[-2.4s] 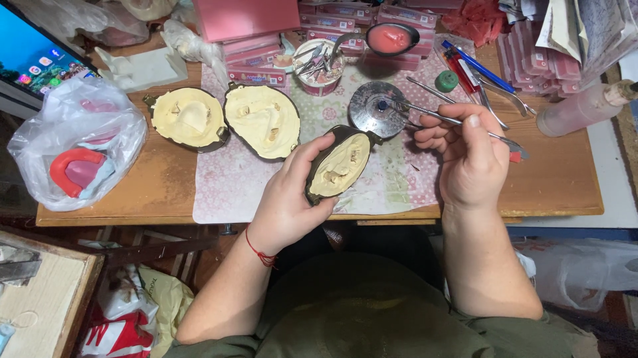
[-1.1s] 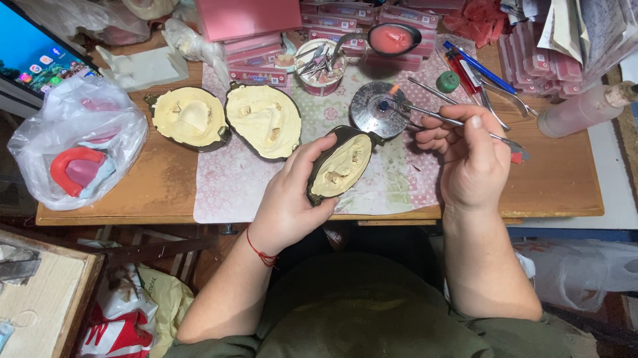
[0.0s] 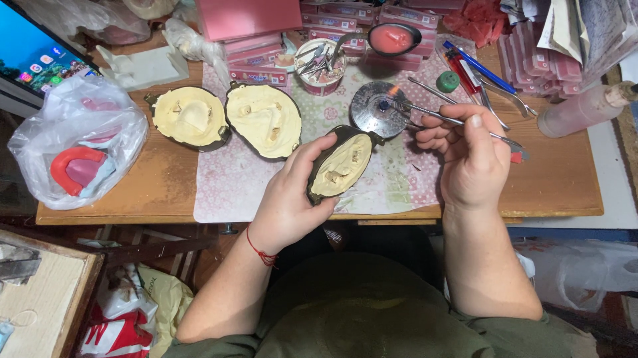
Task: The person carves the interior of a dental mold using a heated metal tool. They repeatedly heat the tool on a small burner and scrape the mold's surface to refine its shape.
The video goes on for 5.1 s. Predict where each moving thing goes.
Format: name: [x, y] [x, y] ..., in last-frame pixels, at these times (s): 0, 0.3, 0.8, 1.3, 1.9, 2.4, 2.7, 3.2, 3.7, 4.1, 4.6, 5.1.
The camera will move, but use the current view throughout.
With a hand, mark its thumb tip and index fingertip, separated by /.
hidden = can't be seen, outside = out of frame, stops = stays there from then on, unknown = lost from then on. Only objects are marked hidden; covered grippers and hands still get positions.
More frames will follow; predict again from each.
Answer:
thin metal carving tool: [457, 122] [456, 123] [456, 123] [456, 122] [457, 122] [414, 197] [408, 196] [408, 203] [387, 188] [389, 180] [389, 195] [392, 166]
right hand: [475, 118]/[447, 110] [476, 118]/[447, 110] [478, 119]/[447, 111] [482, 117]/[448, 110] [487, 117]/[448, 111] [437, 198]/[417, 194] [428, 198]/[410, 195] [420, 200]/[405, 200] [375, 187]/[380, 190] [378, 172]/[368, 180] [387, 193]/[368, 189] [382, 161]/[367, 166]

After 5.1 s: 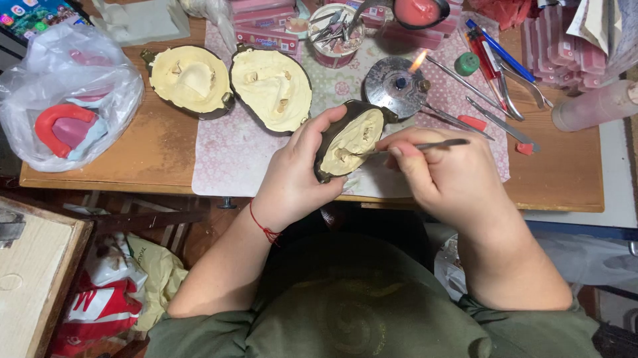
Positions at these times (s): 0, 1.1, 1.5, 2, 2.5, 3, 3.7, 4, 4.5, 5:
thin metal carving tool: [409, 148] [436, 174] [503, 107] [485, 100] [480, 104] [481, 105] [479, 105] [476, 105] stops
left hand: [338, 181]/[341, 113] [339, 181]/[346, 115] [336, 183]/[344, 117] [340, 183]/[328, 123] [340, 182]/[337, 111] [342, 179]/[340, 109] stops
right hand: [399, 142]/[382, 147] [447, 171]/[407, 172] [524, 98]/[483, 97] [515, 92]/[468, 85] [510, 96]/[469, 91] [504, 99]/[469, 92] [504, 99]/[470, 92] [501, 100]/[467, 93] [497, 97]/[466, 92] [497, 97]/[466, 92]

